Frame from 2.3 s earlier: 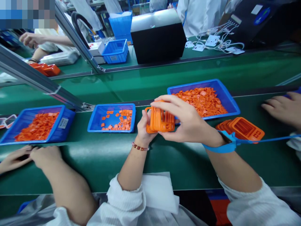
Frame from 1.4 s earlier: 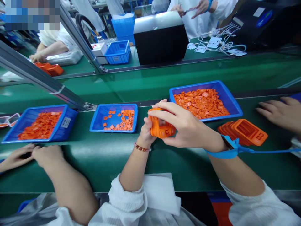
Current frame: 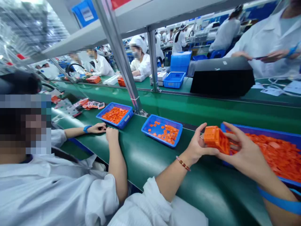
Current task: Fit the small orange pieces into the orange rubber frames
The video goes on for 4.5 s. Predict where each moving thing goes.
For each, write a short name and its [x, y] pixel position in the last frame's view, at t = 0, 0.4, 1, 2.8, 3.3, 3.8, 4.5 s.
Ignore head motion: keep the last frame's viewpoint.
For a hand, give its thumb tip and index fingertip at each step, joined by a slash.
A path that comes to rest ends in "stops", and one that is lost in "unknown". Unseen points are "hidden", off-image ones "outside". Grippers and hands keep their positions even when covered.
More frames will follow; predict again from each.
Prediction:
stack of orange rubber frames: [216, 139] [191, 140] [138, 148] [136, 138] stops
right hand: [213, 147]/[222, 124] [185, 150]/[193, 123] [143, 155]/[136, 138] [168, 169]/[163, 164] [288, 177]/[283, 167] outside outside

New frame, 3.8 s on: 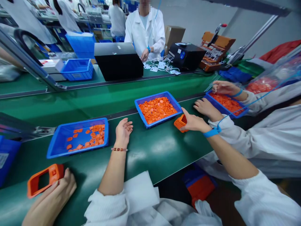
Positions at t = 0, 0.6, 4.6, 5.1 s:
stack of orange rubber frames: [181, 123] [185, 123] hidden [141, 122]
right hand: [181, 128]/[183, 109] [181, 115]/[190, 99] unknown

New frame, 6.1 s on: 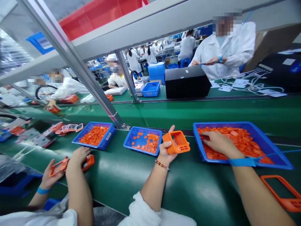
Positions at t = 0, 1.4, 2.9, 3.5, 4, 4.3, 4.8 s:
stack of orange rubber frames: [176, 143] [174, 140] [169, 143] [166, 146] [172, 143] stops
left hand: [165, 133]/[169, 130] [158, 133]/[172, 128] [165, 135]/[168, 132] [18, 179]/[29, 167] [165, 136]/[173, 135] [166, 138]/[173, 136] [169, 140]/[173, 135]
right hand: [205, 138]/[200, 135] [190, 136]/[187, 134] [179, 146]/[174, 138] [182, 145]/[178, 144] [179, 148]/[179, 144] [180, 145]/[179, 143] [179, 150]/[181, 145]

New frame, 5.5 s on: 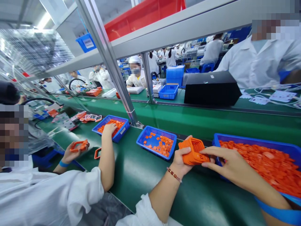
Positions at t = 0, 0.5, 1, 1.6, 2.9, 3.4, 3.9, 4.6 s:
stack of orange rubber frames: [193, 152] [192, 152] [192, 152] [194, 151] [194, 155] [194, 154] [186, 144] [180, 143]
orange rubber frame: hidden hidden hidden hidden [222, 140] [216, 141] [202, 172] [187, 159]
left hand: [190, 150]/[192, 138] [186, 149]/[191, 137] [179, 138]/[186, 135] [189, 148]/[191, 136] [191, 149]/[196, 137] [190, 148]/[195, 137] [179, 136]/[185, 134] [172, 137]/[181, 136]
right hand: [201, 162]/[199, 155] [201, 163]/[198, 155] [202, 163]/[198, 157] [206, 158]/[199, 152] [227, 155]/[228, 133] [221, 155]/[217, 133] [213, 185]/[210, 184] [198, 165]/[194, 167]

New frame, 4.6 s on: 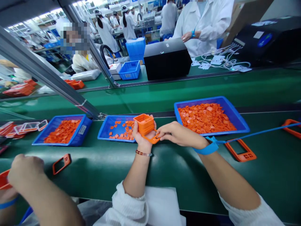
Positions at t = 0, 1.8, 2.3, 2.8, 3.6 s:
stack of orange rubber frames: [144, 124] hidden hidden [147, 125] [156, 127]
orange rubber frame: [151, 137] [151, 141] [150, 141] [150, 140] [160, 142]
right hand: [161, 139]/[158, 142] [161, 140]/[159, 146] [160, 141]/[157, 147] [158, 141]/[156, 145] [186, 123]/[183, 122]

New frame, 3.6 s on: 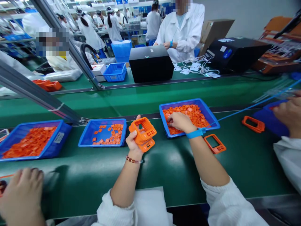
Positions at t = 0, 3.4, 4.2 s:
stack of orange rubber frames: [142, 130] [132, 137] [129, 128]
orange rubber frame: [146, 144] [139, 153] [137, 140]
orange rubber frame: hidden [133, 135] [143, 148]
left hand: [138, 124]/[143, 117] [135, 125]/[140, 121] [113, 130]/[121, 125]
right hand: [171, 124]/[168, 123] [138, 145]/[140, 146] [149, 152]/[150, 150]

